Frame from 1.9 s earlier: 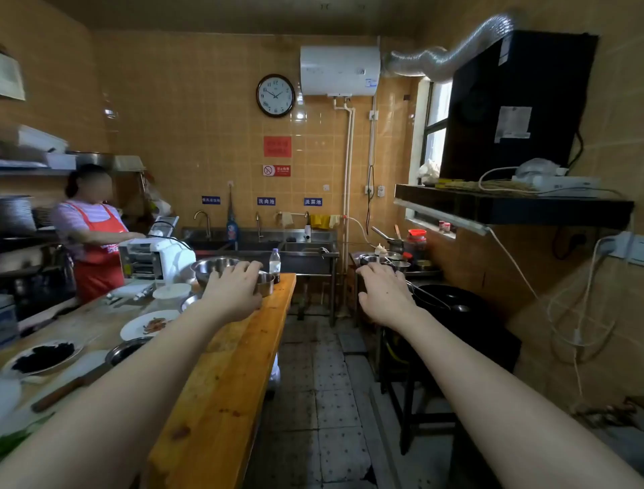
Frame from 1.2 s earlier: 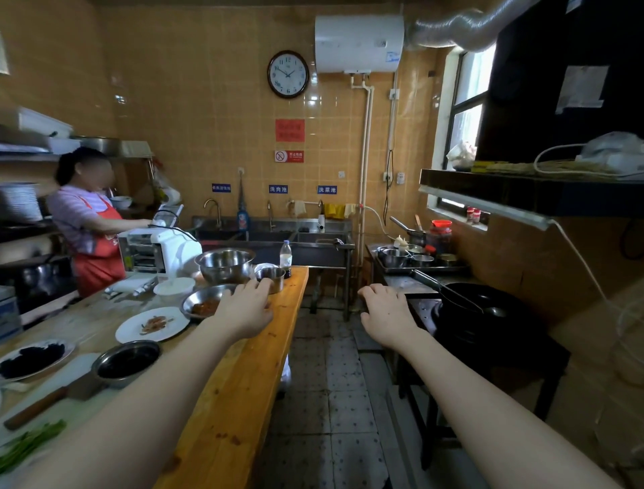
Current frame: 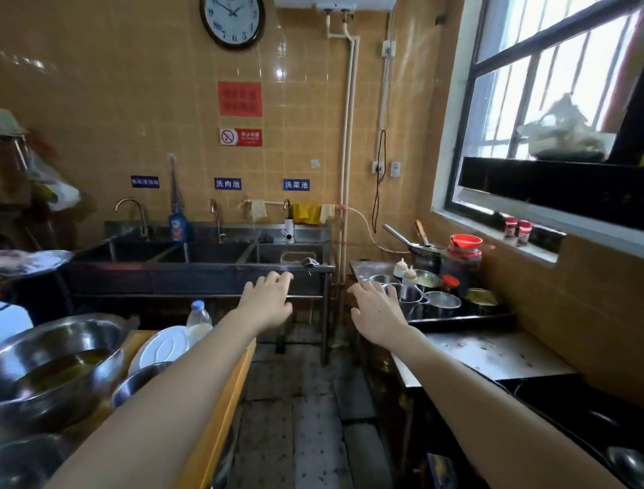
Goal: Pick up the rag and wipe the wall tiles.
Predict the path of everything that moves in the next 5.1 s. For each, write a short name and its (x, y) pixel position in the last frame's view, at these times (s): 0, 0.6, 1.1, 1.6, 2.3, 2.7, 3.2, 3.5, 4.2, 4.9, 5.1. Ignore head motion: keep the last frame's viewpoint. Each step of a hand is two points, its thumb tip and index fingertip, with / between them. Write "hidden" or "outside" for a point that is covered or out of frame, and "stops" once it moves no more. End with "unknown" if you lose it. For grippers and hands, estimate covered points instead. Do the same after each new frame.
gray rag: (311, 262) (311, 262) (311, 262) (311, 262) (311, 262) (308, 261) (313, 260) (333, 253) (400, 251) (482, 282) (506, 294)
left hand: (290, 301)/(292, 273) (284, 260)/(285, 247) (299, 239)/(298, 231) (291, 240)/(290, 235) (284, 250)/(284, 248) (285, 255)/(285, 252) (293, 251)/(293, 248) (313, 244)/(314, 241) (371, 244)/(375, 240) (447, 262)/(456, 257) (468, 270)/(478, 267)
right hand: (356, 304)/(349, 287) (339, 258)/(340, 251) (338, 237)/(338, 233) (328, 242)/(326, 237) (309, 254)/(308, 250) (307, 260)/(308, 256) (316, 255)/(314, 254) (337, 248)/(334, 249) (403, 249)/(401, 246) (482, 279)/(482, 278) (504, 290)/(505, 288)

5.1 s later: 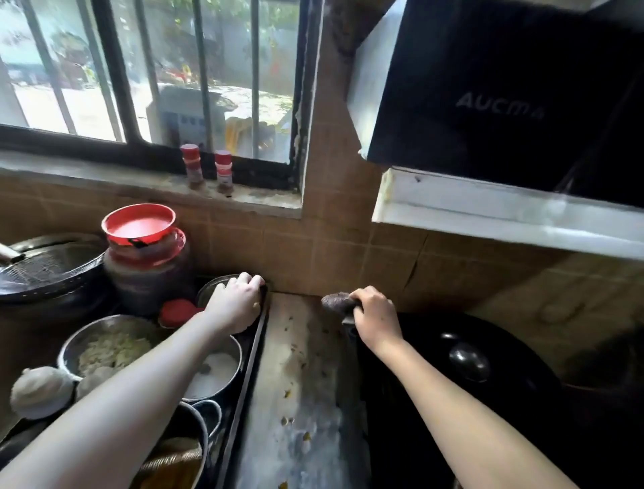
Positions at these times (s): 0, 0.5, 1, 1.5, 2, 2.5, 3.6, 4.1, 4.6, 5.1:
gray rag: (341, 303) (410, 318) (465, 321) (459, 303) (469, 208) (436, 187) (493, 185) (453, 232) (450, 254) (412, 259)
left hand: (258, 301)/(260, 280) (330, 306)/(323, 286) (402, 318)/(392, 296) (403, 293)/(394, 269) (400, 281)/(388, 261) (388, 280)/(378, 258) (424, 284)/(416, 262) (431, 296)/(420, 275) (432, 317)/(420, 297) (413, 321)/(401, 304)
right hand: (359, 310)/(348, 302) (432, 319)/(420, 311) (489, 314)/(480, 306) (471, 302)/(476, 293) (488, 215)/(489, 207) (436, 203)/(427, 195) (497, 211)/(480, 186) (466, 251)/(446, 239) (472, 271)/(446, 259) (428, 273)/(410, 265)

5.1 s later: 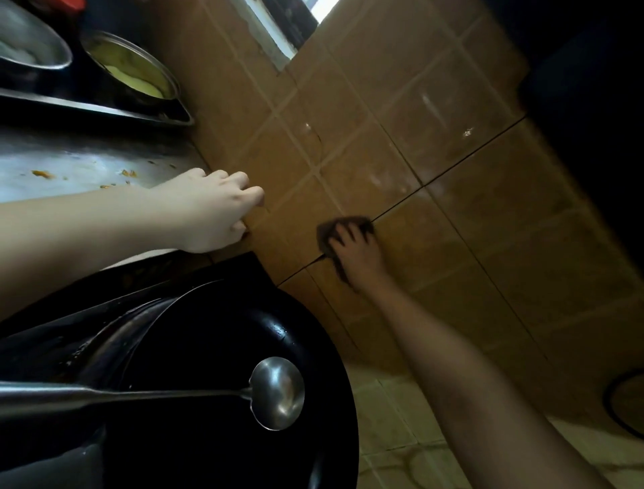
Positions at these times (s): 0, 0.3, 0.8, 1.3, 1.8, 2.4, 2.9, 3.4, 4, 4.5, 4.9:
gray rag: (343, 236) (340, 304) (367, 178) (321, 199) (374, 219) (452, 288) (565, 289) (471, 340) (455, 359) (526, 329) (439, 340)
left hand: (251, 218)/(262, 193) (243, 237)/(253, 210) (227, 214)/(237, 187) (216, 211)/(229, 186) (276, 227)/(289, 196) (380, 311)/(395, 270) (414, 323)/(429, 283) (374, 337)/(392, 302) (377, 343)/(397, 310) (393, 337)/(409, 304) (371, 332)/(389, 300)
right hand: (342, 259)/(333, 233) (352, 355)/(341, 337) (359, 203)/(357, 169) (318, 218)/(308, 202) (369, 254)/(361, 214) (445, 332)/(438, 284) (549, 322)/(555, 282) (462, 392)/(460, 352) (449, 387)/(448, 348) (515, 358)/(525, 327) (438, 390)/(439, 350)

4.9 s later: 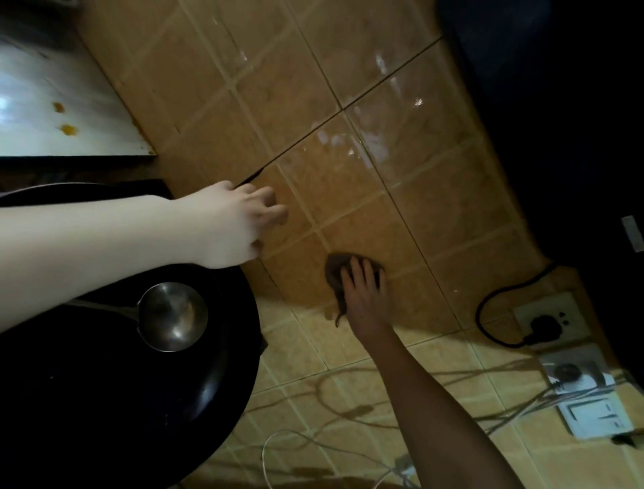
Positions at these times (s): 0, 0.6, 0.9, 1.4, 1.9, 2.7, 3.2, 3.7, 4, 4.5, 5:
gray rag: (351, 272) (428, 153) (370, 146) (346, 139) (369, 87) (369, 52) (297, 99) (251, 83) (216, 56) (211, 177) (300, 414)
left hand: (266, 241)/(289, 212) (230, 157)/(255, 126) (171, 109)/(198, 75) (74, 24)/outside outside outside outside outside outside outside (194, 323)/(251, 299)
right hand: (346, 317)/(350, 281) (415, 181)/(440, 148) (356, 171)/(366, 133) (339, 170)/(336, 130) (357, 141)/(359, 95) (342, 92)/(371, 48) (291, 139)/(291, 111) (249, 114)/(244, 91) (207, 95)/(206, 57) (215, 213)/(210, 158) (286, 458)/(300, 395)

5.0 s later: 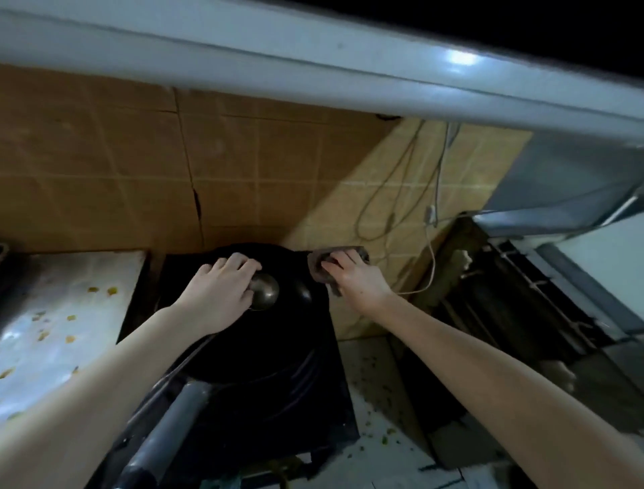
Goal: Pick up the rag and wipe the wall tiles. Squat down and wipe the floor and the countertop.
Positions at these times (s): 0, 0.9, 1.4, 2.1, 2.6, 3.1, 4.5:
gray rag: (333, 263) (482, 324) (481, 354) (416, 388) (379, 388) (344, 372) (346, 372)
left hand: (257, 284)/(264, 257) (411, 339)/(405, 316) (420, 366)/(416, 346) (373, 393)/(373, 376) (342, 395)/(340, 383) (326, 396)/(325, 384) (330, 405)/(327, 393)
right hand: (343, 279)/(326, 258) (497, 343)/(481, 319) (495, 375)/(482, 349) (424, 398)/(416, 382) (383, 395)/(379, 383) (349, 376)/(343, 366) (347, 377)/(342, 371)

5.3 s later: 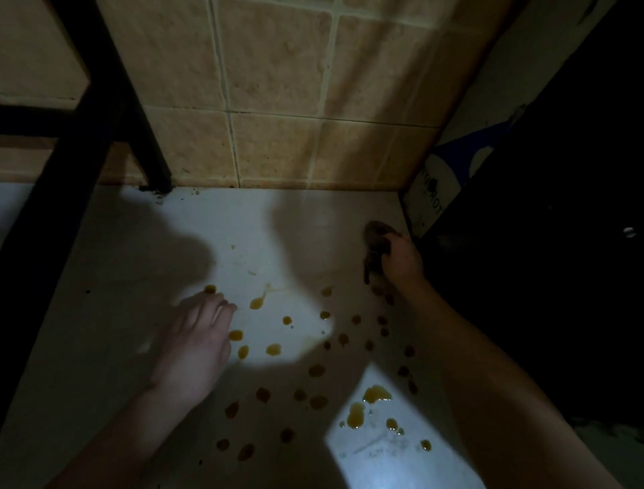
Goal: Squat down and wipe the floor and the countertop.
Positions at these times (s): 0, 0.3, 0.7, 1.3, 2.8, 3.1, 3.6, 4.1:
gray rag: (377, 245) (373, 267) (291, 281) (216, 308) (269, 253) (259, 282) (260, 324) (387, 303)
left hand: (216, 353)/(228, 319) (236, 331)/(243, 297) (214, 384)/(218, 344) (189, 390)/(192, 351) (178, 396)/(180, 360) (183, 403)/(186, 366) (184, 399)/(186, 364) (206, 400)/(210, 363)
right hand: (388, 250)/(384, 236) (380, 276)/(376, 259) (295, 291)/(286, 272) (234, 327)/(213, 301) (284, 268)/(275, 247) (266, 302)/(255, 278) (273, 347)/(261, 312) (395, 317)/(387, 298)

